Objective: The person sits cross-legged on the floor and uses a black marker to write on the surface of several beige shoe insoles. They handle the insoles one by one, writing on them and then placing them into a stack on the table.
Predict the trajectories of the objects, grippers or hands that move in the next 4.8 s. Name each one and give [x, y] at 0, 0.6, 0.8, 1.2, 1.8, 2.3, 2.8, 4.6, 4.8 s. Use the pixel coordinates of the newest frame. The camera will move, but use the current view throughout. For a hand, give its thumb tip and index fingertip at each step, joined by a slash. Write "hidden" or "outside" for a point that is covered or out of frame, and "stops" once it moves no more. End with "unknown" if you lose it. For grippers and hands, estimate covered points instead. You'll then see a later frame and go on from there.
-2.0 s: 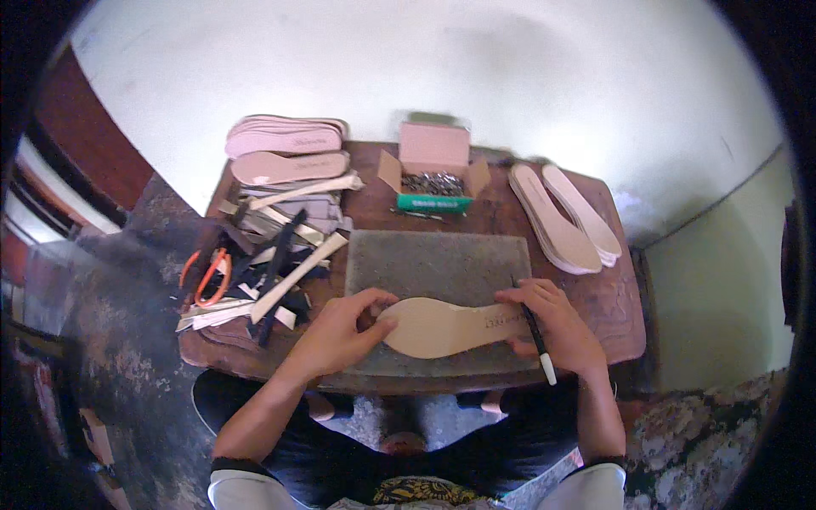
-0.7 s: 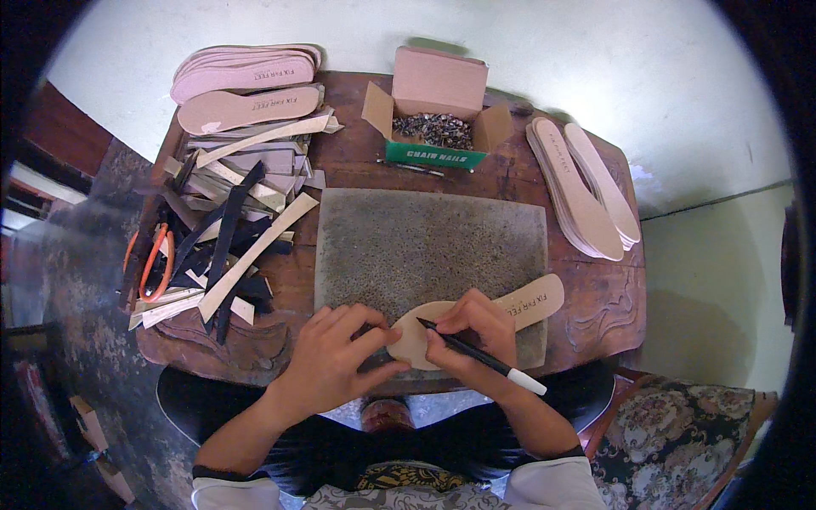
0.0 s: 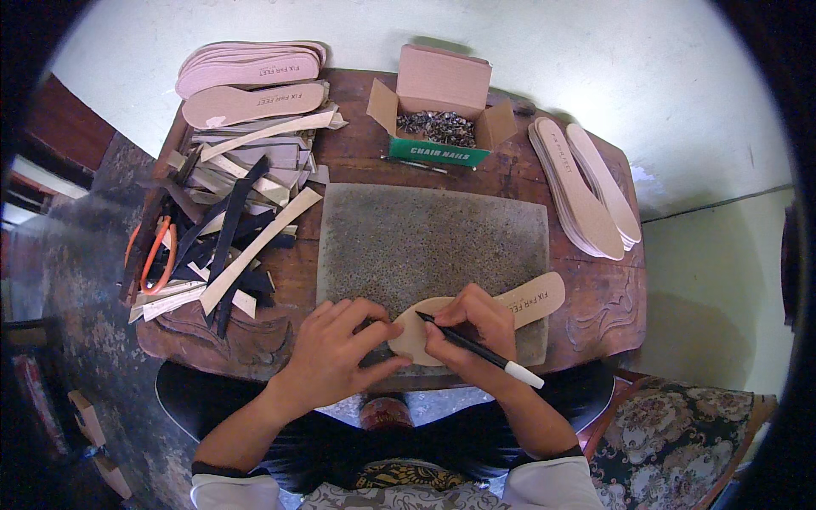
black marker with white cap: [481, 349] [481, 348] [481, 349] [491, 344] [488, 343] [487, 343] [487, 343] [512, 337] [513, 338]
right hand: [428, 331]/[445, 324] [428, 331]/[444, 322] [428, 331]/[444, 322] [437, 326]/[455, 320] [437, 325]/[454, 319] [437, 325]/[454, 320] [436, 325]/[453, 320] [462, 320]/[478, 313] [461, 321]/[479, 313]

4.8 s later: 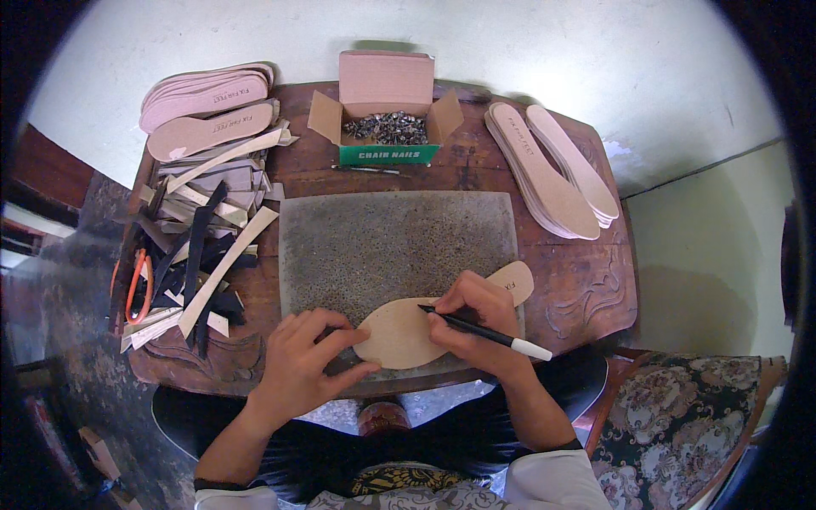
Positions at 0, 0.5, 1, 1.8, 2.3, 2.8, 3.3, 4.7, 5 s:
black marker with white cap: [486, 333] [486, 332] [499, 330] [494, 332] [494, 332] [493, 332] [552, 304] [467, 363] [468, 362]
left hand: [372, 372]/[361, 337] [372, 372]/[361, 337] [371, 372]/[361, 339] [371, 372]/[359, 339] [370, 372]/[360, 339] [370, 371]/[359, 339] [369, 368]/[360, 331] [361, 344]/[362, 330] [361, 344]/[363, 328]
right hand: [430, 321]/[447, 311] [431, 322]/[447, 311] [442, 318]/[459, 310] [443, 317]/[457, 309] [442, 317]/[457, 309] [442, 318]/[457, 311] [514, 266]/[487, 270] [415, 360]/[431, 349] [416, 362]/[432, 351]

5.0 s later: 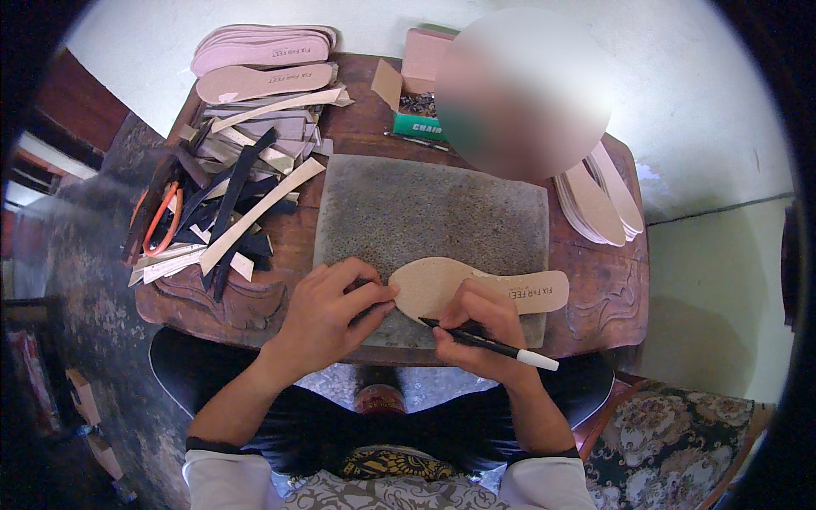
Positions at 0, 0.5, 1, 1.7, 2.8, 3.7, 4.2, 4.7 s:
black marker with white cap: [490, 343] [488, 344] [488, 343] [496, 342] [496, 342] [553, 314] [526, 339] [526, 341]
right hand: [437, 336]/[456, 326] [434, 336]/[453, 327] [438, 335]/[455, 328] [444, 338]/[463, 329] [445, 342]/[464, 330] [495, 303]/[512, 296] [476, 330]/[489, 321] [473, 337]/[490, 326]

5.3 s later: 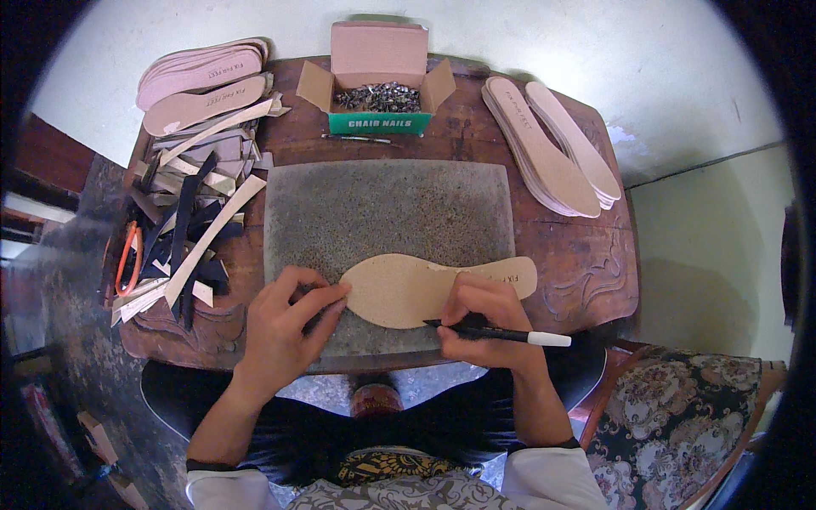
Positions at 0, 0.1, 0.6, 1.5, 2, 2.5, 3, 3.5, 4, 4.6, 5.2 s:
black marker with white cap: [497, 333] [498, 333] [497, 332] [496, 331] [511, 328] [503, 334] [503, 333] [503, 333] [503, 332] [545, 300] [565, 292]
beige shoe insole: [437, 289] [438, 290] [438, 290] [437, 290] [439, 289] [437, 289] [438, 289] [439, 289] [439, 289] [446, 286] [441, 210]
left hand: [339, 311]/[343, 289] [339, 310]/[343, 288] [340, 309]/[343, 288] [340, 309]/[342, 288] [339, 307]/[342, 287] [332, 306]/[339, 287] [335, 306]/[340, 286] [333, 304]/[339, 286] [333, 305]/[340, 286] [345, 296]/[339, 264] [391, 314]/[381, 293]
right hand: [443, 336]/[460, 323] [442, 336]/[460, 323] [441, 335]/[458, 322] [441, 333]/[460, 322] [454, 327]/[470, 317] [451, 332]/[465, 322] [448, 332]/[466, 321] [448, 331]/[466, 320] [451, 330]/[464, 322] [514, 269]/[526, 238] [523, 267]/[549, 221]

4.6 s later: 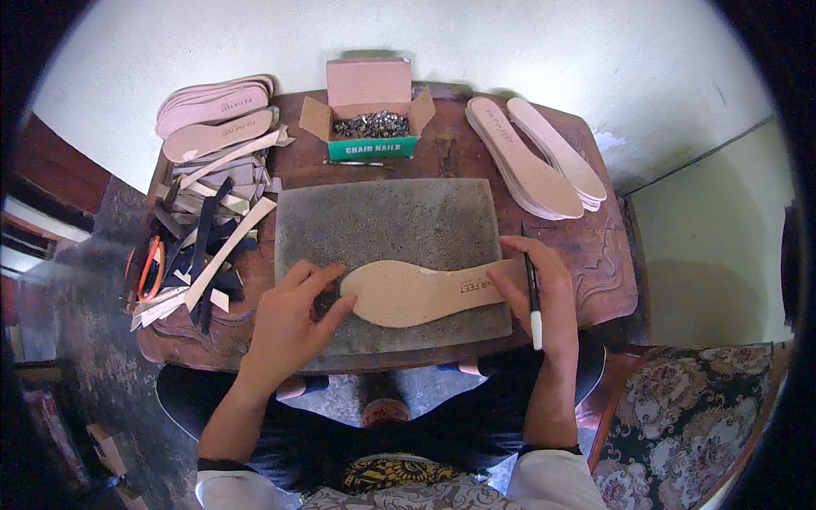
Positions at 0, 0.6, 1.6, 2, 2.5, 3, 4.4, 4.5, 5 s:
black marker with white cap: [533, 300] [551, 290] [615, 221] [590, 194] [586, 200] [630, 202] [413, 68] [476, 128] [556, 198]
beige shoe insole: [439, 292] [430, 223] [576, 158] [550, 154] [548, 154] [558, 146] stops
beige shoe insole: [218, 136] [218, 136] [218, 136] [218, 136] [218, 136] [218, 136] [269, 170] [348, 228] [425, 283]
left hand: [347, 303]/[342, 274] [388, 316]/[379, 299] [546, 102]/[523, 87] [509, 128]/[511, 98] [503, 120]/[528, 110] [400, 127]/[417, 93] [198, 214]/[204, 213] [269, 284]/[275, 289] [359, 356]/[349, 320]
right hand: [501, 273]/[510, 243] [507, 269]/[531, 225] [583, 225]/[618, 163] [569, 199]/[583, 149] [562, 205]/[586, 156] [593, 146]/[594, 121] [378, 90]/[378, 75] [439, 146]/[433, 127] [512, 183]/[497, 174]

